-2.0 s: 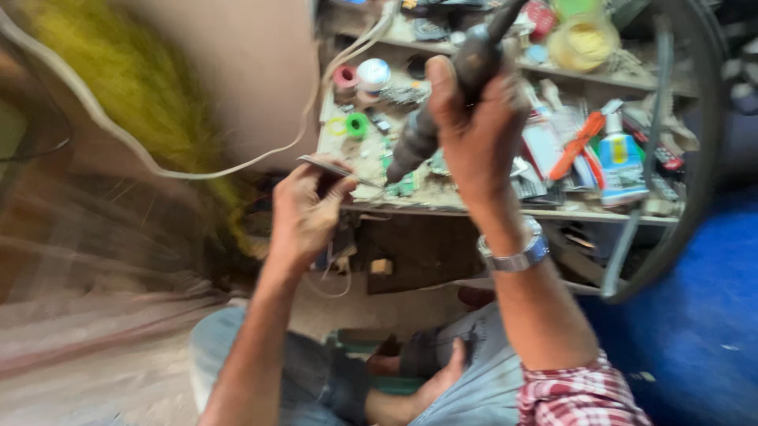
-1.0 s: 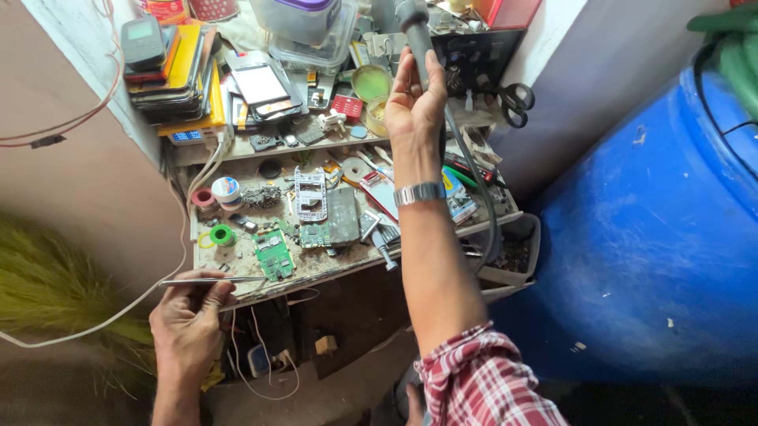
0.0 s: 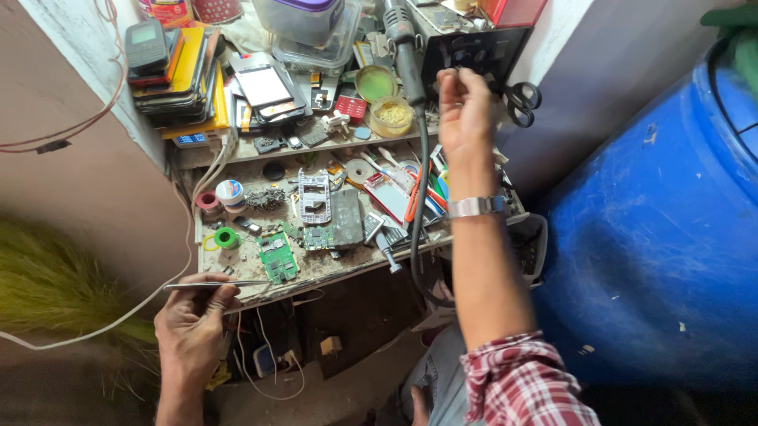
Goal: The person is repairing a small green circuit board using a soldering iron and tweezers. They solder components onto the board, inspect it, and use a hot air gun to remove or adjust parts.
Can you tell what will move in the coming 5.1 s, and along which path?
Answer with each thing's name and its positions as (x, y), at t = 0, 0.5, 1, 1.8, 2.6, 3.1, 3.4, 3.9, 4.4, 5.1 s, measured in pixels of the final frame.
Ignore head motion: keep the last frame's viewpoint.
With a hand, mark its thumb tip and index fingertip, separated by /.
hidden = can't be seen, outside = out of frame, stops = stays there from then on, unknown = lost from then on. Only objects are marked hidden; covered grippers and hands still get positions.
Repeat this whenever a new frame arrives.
metal tweezers: (216, 284) (214, 287) (226, 285) (228, 284) (206, 292) (205, 387) outside (296, 409) (332, 368) outside
left hand: (230, 289)/(227, 280) (231, 293)/(227, 284) (238, 288)/(235, 282) (237, 288)/(233, 283) (219, 291)/(213, 285) (223, 399)/(221, 405) outside outside outside outside
right hand: (464, 70)/(463, 72) (489, 81)/(514, 53) (400, 157)/(400, 138) (301, 275)/(274, 278) (299, 270)/(276, 269) (297, 377)/(289, 365) outside/(278, 413) outside/(285, 424) (333, 394)/(323, 390) outside

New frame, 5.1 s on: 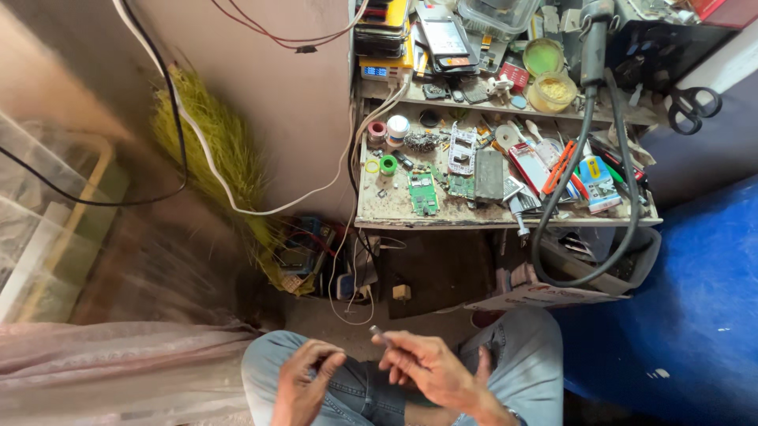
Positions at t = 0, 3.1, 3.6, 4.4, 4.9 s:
metal tweezers: (383, 338) (304, 373) (302, 373) outside hidden
thin black power cord: (107, 204) (107, 204) (107, 204) (139, 180) (185, 104)
left hand: (342, 357)/(339, 352) (300, 359)/(316, 364) (300, 359)/(315, 366) outside outside

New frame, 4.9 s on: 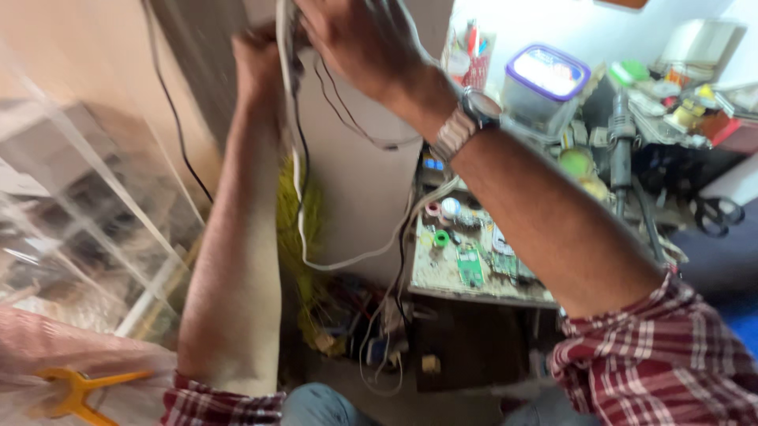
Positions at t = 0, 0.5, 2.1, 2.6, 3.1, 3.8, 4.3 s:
cream plug adapter: (431, 363) (431, 363) (431, 363) (435, 349) (423, 364) (342, 364) (320, 137)
thin black power cord: (302, 178) (291, 164) (326, 195) stops
black plug with thick cable: hidden hidden hidden hidden hidden (342, 366) (333, 141)
left hand: (303, 28)/(307, 38) (238, 102)/(245, 133) unknown
right hand: (313, 32)/(314, 21) (330, 180)/(334, 169) (416, 353)/(421, 317) (414, 348)/(424, 311) (400, 372)/(405, 356) (376, 356)/(360, 319) (359, 130)/(333, 127)

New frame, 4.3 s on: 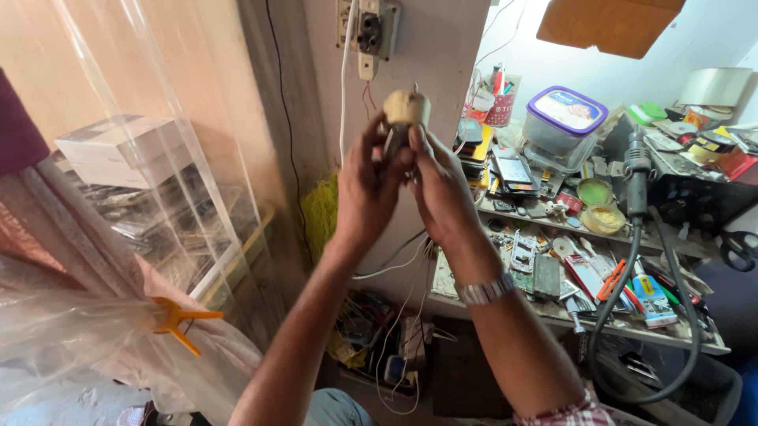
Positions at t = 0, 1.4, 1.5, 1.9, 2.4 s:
metal tweezers: hidden (321, 68) (335, 69) (366, 68) (344, 134)
cream plug adapter: (406, 109) (358, 35) (363, 35) (369, 33) hidden
black plug with thick cable: (396, 140) (335, 58) (340, 54) (354, 56) hidden
left hand: (408, 153)/(381, 113) (343, 68)/(332, 57) (349, 70)/(331, 49) (360, 73)/(337, 44) (366, 131)/(346, 118)
right hand: (417, 130)/(395, 131) (496, 291)/(495, 269) (497, 292)/(495, 270) (499, 298)/(499, 278) (533, 332)/(524, 309)

